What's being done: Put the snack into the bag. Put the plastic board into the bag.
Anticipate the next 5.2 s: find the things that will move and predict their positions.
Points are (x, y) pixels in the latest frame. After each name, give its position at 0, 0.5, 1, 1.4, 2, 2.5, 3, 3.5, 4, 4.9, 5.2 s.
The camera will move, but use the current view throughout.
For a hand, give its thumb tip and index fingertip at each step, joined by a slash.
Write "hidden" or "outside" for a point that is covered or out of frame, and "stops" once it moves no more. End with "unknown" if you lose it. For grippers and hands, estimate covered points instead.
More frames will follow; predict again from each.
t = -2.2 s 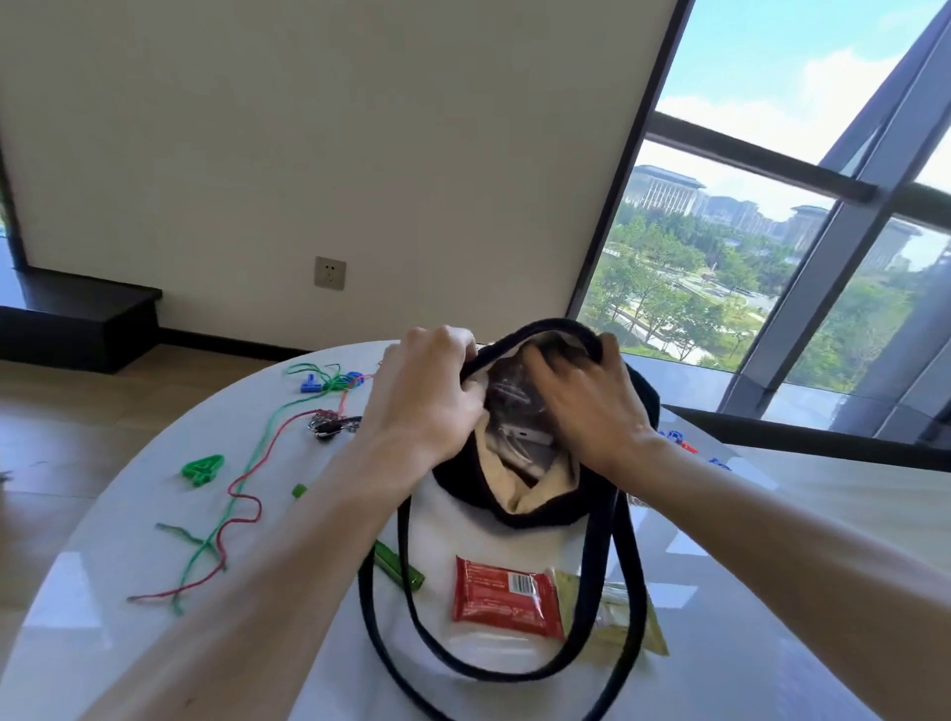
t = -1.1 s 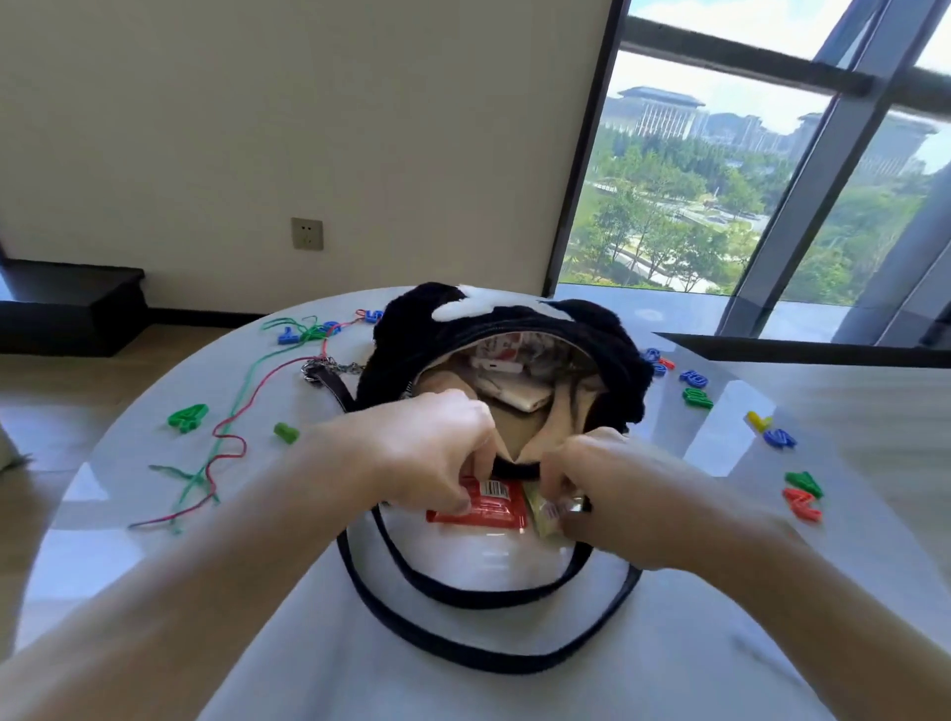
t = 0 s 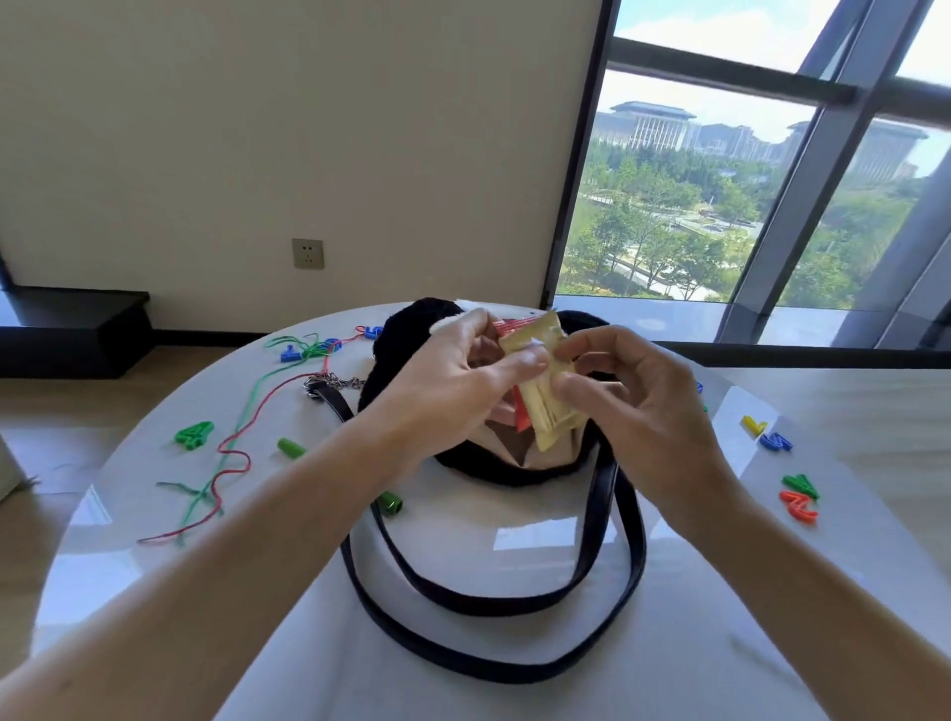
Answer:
black plush bag: (483, 379) (495, 386) (488, 373) (493, 383) (519, 387) (519, 387) (519, 387) (500, 364) (512, 357) (542, 355) (514, 366)
red snack packet: (514, 372) (545, 321) (514, 357) (489, 386) (562, 450) stops
yellow snack packet: (544, 379) (559, 363) (522, 383) (495, 398) (552, 428) stops
translucent plastic board: (796, 640) (796, 640) (796, 640) (796, 640) (796, 640) (811, 579) (656, 464) (526, 423) (480, 364) hidden hidden
left hand: (545, 353)/(534, 352) (465, 379)/(463, 376) (434, 384)/(445, 337) (442, 395)/(457, 366) (565, 489)/(563, 469) (590, 512)/(584, 485) (578, 392)/(574, 396) (429, 380)/(432, 349) (438, 363)/(455, 319) (443, 356)/(468, 299) (435, 373)/(456, 335)
right hand: (545, 376)/(557, 357) (575, 377)/(587, 359) (504, 373)/(498, 367) (526, 405)/(530, 409) (803, 657)/(765, 518) (753, 529)/(776, 496) (677, 440)/(697, 370) (580, 427)/(570, 417) (537, 394)/(530, 369) (453, 340)/(457, 333) (464, 387)/(477, 406)

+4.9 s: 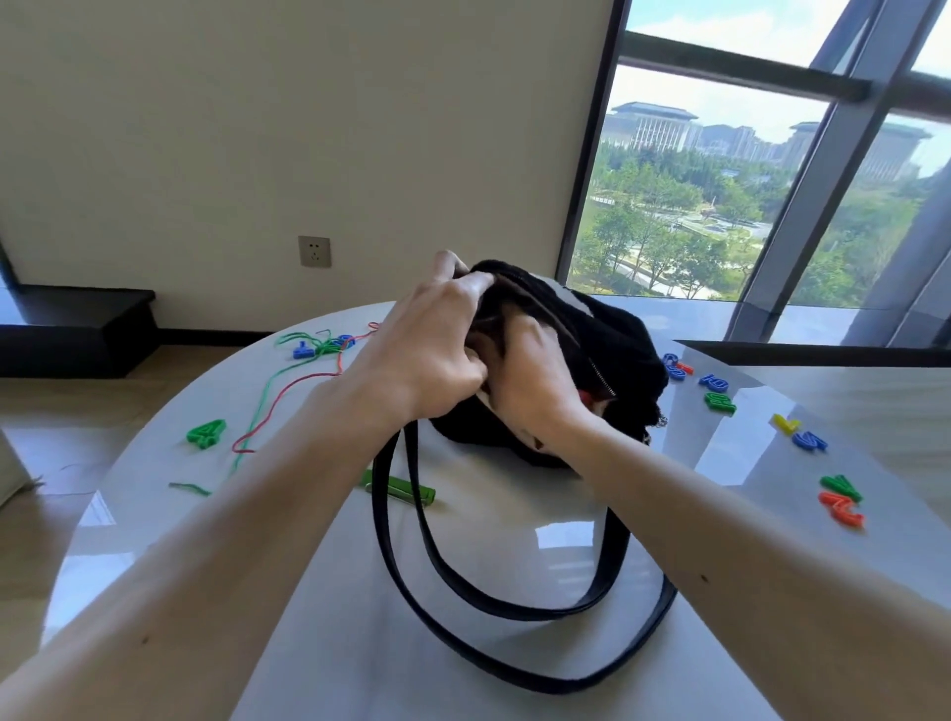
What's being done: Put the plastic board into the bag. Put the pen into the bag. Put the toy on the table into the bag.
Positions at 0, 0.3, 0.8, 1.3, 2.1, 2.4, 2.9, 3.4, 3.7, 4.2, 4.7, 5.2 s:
black plush bag: (572, 349) (541, 361) (538, 378) (541, 378) (522, 370) (548, 365) (539, 367) (526, 378) stops
green pen: (395, 486) (395, 486) (335, 483) (430, 508) (547, 416) hidden hidden hidden hidden hidden hidden hidden
left hand: (471, 349)/(496, 290) (462, 367)/(483, 328) (429, 372)/(444, 382) (457, 409)/(450, 388) (446, 372)/(445, 375) (449, 365)/(448, 372) (495, 402)/(480, 386) (594, 553)/(566, 543) (642, 552)/(641, 554) outside/(600, 661) outside outside
right hand: (478, 334)/(481, 327) (499, 381)/(508, 402) (408, 470)/(419, 479) (466, 502)/(491, 496) (571, 393)/(575, 406) (466, 395)/(468, 407) (560, 463)/(534, 466) (621, 577)/(577, 559) (620, 552)/(616, 560) outside/(858, 692) outside outside

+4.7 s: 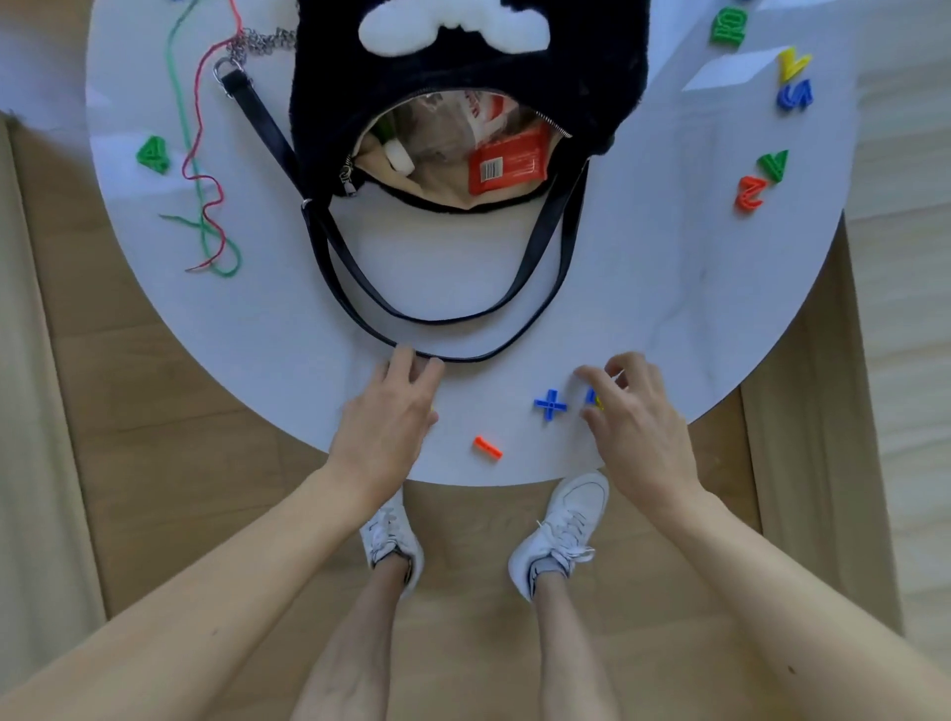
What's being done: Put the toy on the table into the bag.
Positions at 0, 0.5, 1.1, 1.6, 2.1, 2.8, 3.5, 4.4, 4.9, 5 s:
yellow toy 5 and division sign: (423, 407) (431, 404) (484, 349) (441, 364) (400, 378) hidden hidden hidden hidden hidden
blue toy 7 and yellow 9: (594, 395) (594, 382) (498, 354) (458, 365) (394, 386) (368, 373) (229, 373) (209, 321) (281, 300) (292, 300)
blue toy plus sign: (550, 404) (550, 404) (550, 404) (550, 404) (485, 455) (374, 381) (222, 361) (202, 306) hidden hidden
orange toy minus sign: (487, 447) (487, 447) (487, 447) (487, 447) (478, 444) (357, 414) (214, 378) (191, 317) hidden hidden
green toy 4: (153, 153) (153, 153) (153, 153) (153, 153) (153, 153) (153, 153) (153, 153) (163, 204) (234, 231) (264, 235)
red and green strings: (198, 156) (198, 156) (198, 156) (198, 156) (198, 156) (198, 156) (198, 156) (146, 100) (157, 137) (198, 153)
left hand: (428, 409)/(428, 377) (418, 407)/(434, 387) (481, 308)/(544, 327) (460, 321)/(467, 340) (399, 352)/(411, 357) (349, 333)/(414, 340) (210, 327)/(218, 355) (189, 275)/(207, 286) (272, 239)/(288, 247) (273, 229)/(311, 235)
right hand: (594, 409)/(587, 382) (586, 382)/(577, 373) (491, 367)/(479, 327) (534, 395)/(547, 365) (492, 463)/(478, 436) (364, 395)/(350, 367) (161, 288)/(107, 136) (156, 213)/(141, 213) (256, 263)/(218, 236) (272, 259)/(232, 229)

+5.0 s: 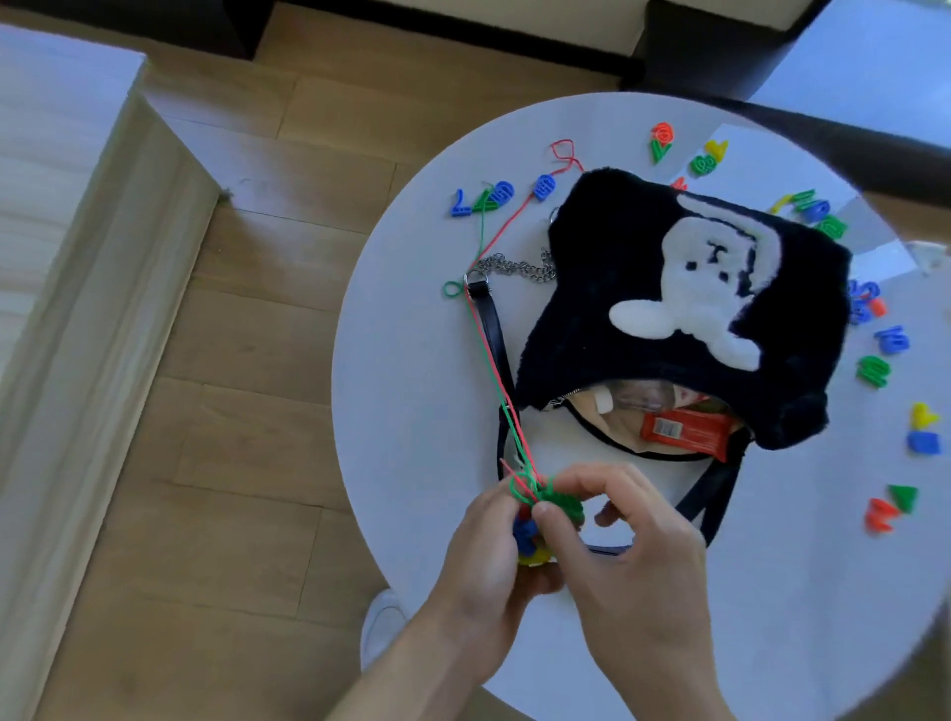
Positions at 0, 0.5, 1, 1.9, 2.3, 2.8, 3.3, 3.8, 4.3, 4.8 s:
black plush bag: (691, 312) (691, 312) (691, 312) (691, 312) (691, 312) (691, 312) (691, 312) (691, 312) (681, 290) (701, 270)
blue toy 7 and yellow 9: (530, 543) (622, 644) outside (639, 556) (690, 628) (628, 644) (676, 695) (674, 557) (695, 441) (769, 313)
green toy 4: (562, 508) (653, 590) (671, 600) (722, 630) (755, 472) hidden hidden hidden hidden hidden
red and green strings: (505, 401) (561, 455) (658, 630) (695, 518) (699, 398) (679, 569) (717, 594) (713, 490) (698, 409) hidden
left hand: (532, 471)/(578, 502) (640, 538)/(671, 584) outside (782, 568)/(760, 602) outside/(907, 485) (737, 573)/(708, 598) (762, 567)/(806, 613) (747, 470)/(755, 523) (714, 393)/(713, 407) (759, 292)/(810, 272)
right hand: (540, 512)/(544, 502) (618, 608)/(655, 539) (509, 502)/(502, 506) (741, 444)/(711, 493) (684, 545)/(604, 603) (752, 593)/(721, 652) (746, 586)/(730, 564) (774, 448)/(819, 418) (779, 304)/(784, 292) (820, 276)/(839, 269)

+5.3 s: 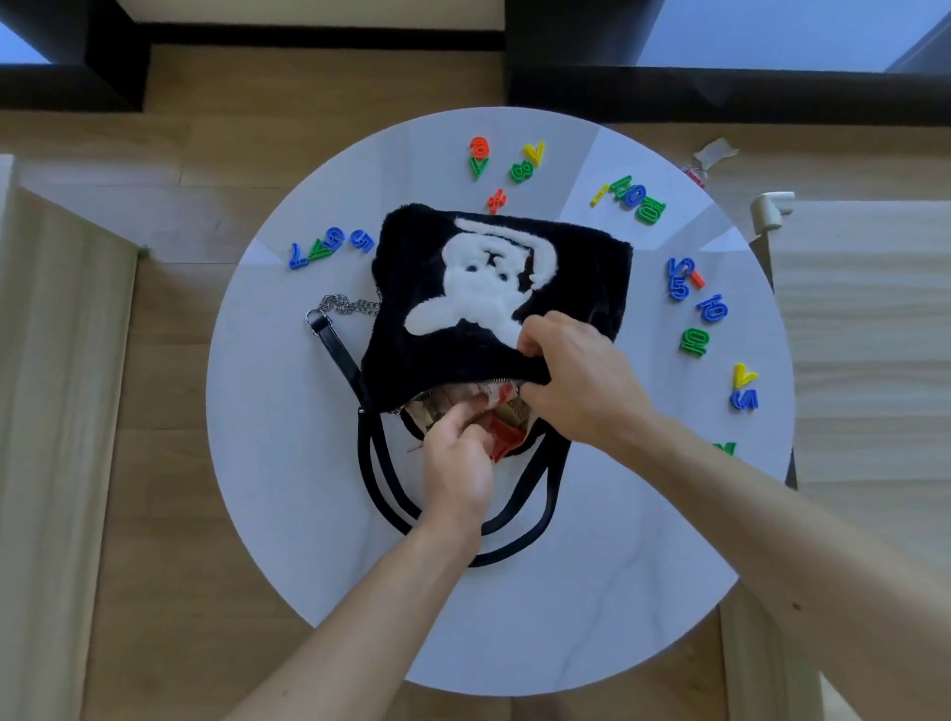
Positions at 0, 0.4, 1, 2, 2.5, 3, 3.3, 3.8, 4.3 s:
black plush bag: (490, 312) (496, 327) (495, 337) stops
blue and green toy numbers: (316, 248) (316, 248) (320, 246) (317, 223) (383, 210) (399, 190) (424, 190) (413, 187) (431, 178)
blue toy 5: (361, 241) (361, 241) (356, 239) (329, 210) (397, 210) (419, 212) (421, 205) (425, 195) hidden
orange toy multiplication sign: (496, 201) (496, 201) (496, 201) (496, 201) (495, 196) (493, 190) (406, 146) (405, 193) (420, 154)
yellow and green toy numbers: (528, 162) (528, 162) (528, 162) (528, 162) (528, 162) (528, 162) (528, 160) (530, 157) (420, 138)
left hand: (479, 435)/(506, 391) (388, 424)/(414, 406) (310, 275)/(298, 253) (301, 210)/(327, 209) (387, 177)/(387, 185) (392, 165)/(413, 169) (410, 125)/(439, 143) (404, 145)/(407, 164) (425, 124)/(447, 128)
right hand: (529, 381)/(528, 358) (511, 410)/(503, 372) (340, 253)/(327, 218) (310, 215)/(292, 189) (357, 168)/(366, 135) (493, 196)/(503, 189) (404, 155)/(408, 145) (502, 176)/(524, 141) (406, 152)/(414, 127)

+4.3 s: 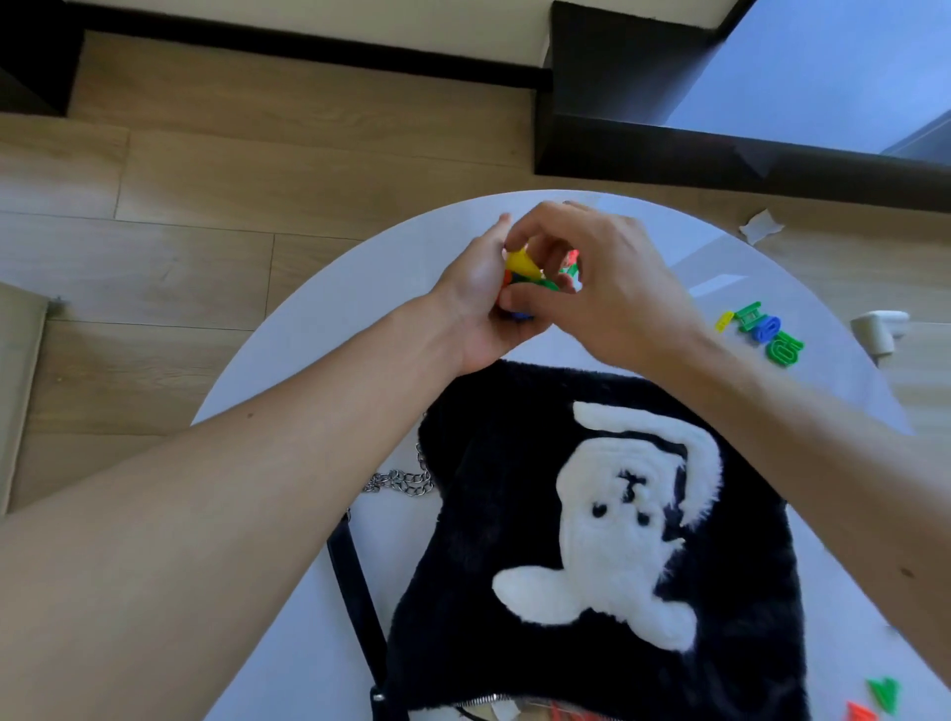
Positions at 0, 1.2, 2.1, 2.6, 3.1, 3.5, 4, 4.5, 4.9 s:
black plush bag: (602, 550) (602, 550) (597, 522) (606, 524) (595, 513) (573, 499) stops
blue and green toy numbers: (516, 309) (556, 400) outside hidden hidden hidden hidden hidden hidden
yellow and green toy numbers: (526, 271) (559, 417) outside hidden hidden hidden hidden hidden hidden
orange toy 9 and green angle sign: (571, 266) (579, 360) outside (666, 701) hidden hidden hidden hidden hidden
orange toy 2 and green angle sign: (874, 702) (874, 702) (874, 702) (874, 702) (874, 702) (874, 702) (874, 702) outside outside
left hand: (516, 233)/(564, 254) (553, 289)/(621, 339) outside (660, 667)/(727, 642) outside/(655, 688) outside outside (932, 634)/(948, 577) (912, 612)/(910, 602)
right hand: (501, 290)/(513, 250) (552, 384)/(551, 334) (704, 689)/(705, 669) outside/(791, 716) outside outside (849, 716)/(908, 663) outside/(880, 698) (938, 716)/(949, 698)

